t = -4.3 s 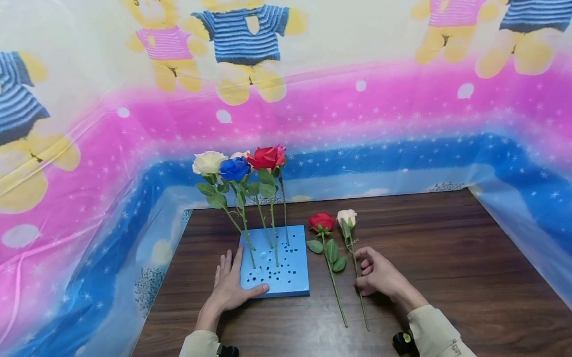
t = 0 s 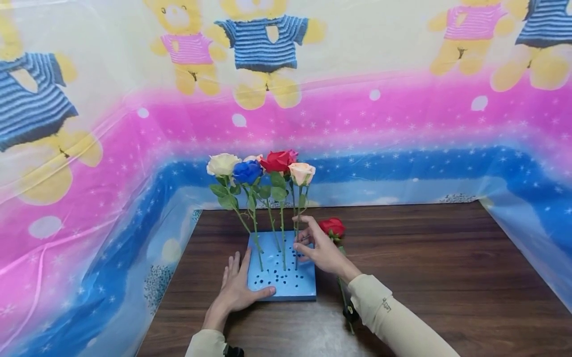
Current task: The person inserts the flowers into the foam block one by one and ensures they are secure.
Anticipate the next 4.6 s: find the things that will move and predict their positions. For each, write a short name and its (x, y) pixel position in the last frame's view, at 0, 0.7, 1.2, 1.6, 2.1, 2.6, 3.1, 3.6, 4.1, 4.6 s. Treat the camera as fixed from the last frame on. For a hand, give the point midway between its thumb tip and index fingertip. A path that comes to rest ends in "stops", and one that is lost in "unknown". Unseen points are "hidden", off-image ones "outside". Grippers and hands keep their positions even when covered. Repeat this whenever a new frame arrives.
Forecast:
red rose with leafy stem: (337, 246) (337, 246) (337, 246) (337, 246) (337, 246) (337, 246) (337, 246) (337, 246) (356, 263) (369, 261)
right hand: (288, 228) (295, 226) (302, 222) (318, 216) (339, 212) (341, 233) (338, 255) (332, 270) (331, 277) (335, 273)

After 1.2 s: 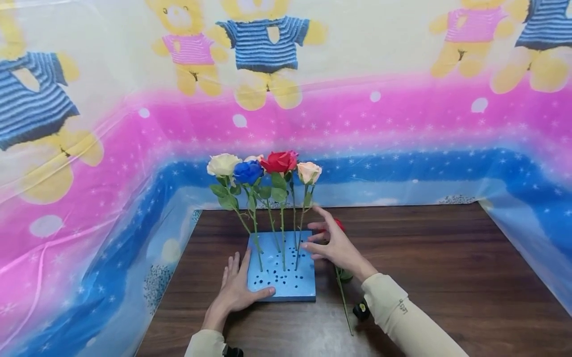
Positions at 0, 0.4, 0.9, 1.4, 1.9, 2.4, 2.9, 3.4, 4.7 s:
red rose with leafy stem: (338, 271) (338, 271) (338, 271) (338, 271) (338, 271) (338, 271) (352, 263) (363, 261) (372, 203)
right hand: (302, 222) (318, 217) (339, 213) (341, 234) (338, 256) (332, 271) (331, 278) (334, 274) (340, 222)

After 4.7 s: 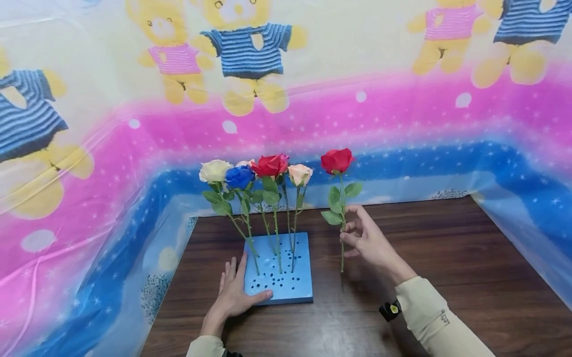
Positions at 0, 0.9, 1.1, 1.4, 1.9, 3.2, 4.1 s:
red rose with leafy stem: (342, 199) (284, 198) (275, 204) (256, 215) (240, 229) (238, 242) (236, 243)
right hand: (333, 221) (282, 218) (271, 223) (255, 232) (239, 243) (237, 252) (241, 257)

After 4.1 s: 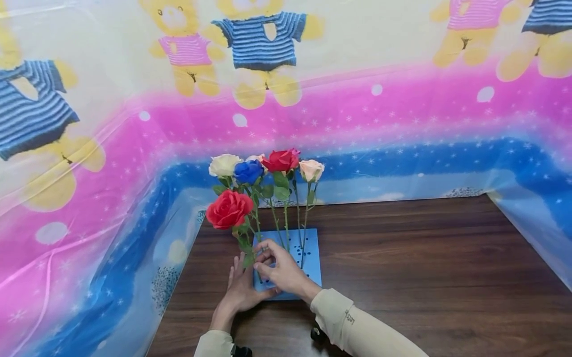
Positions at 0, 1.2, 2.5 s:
right hand: (250, 252) (329, 227) (439, 257)

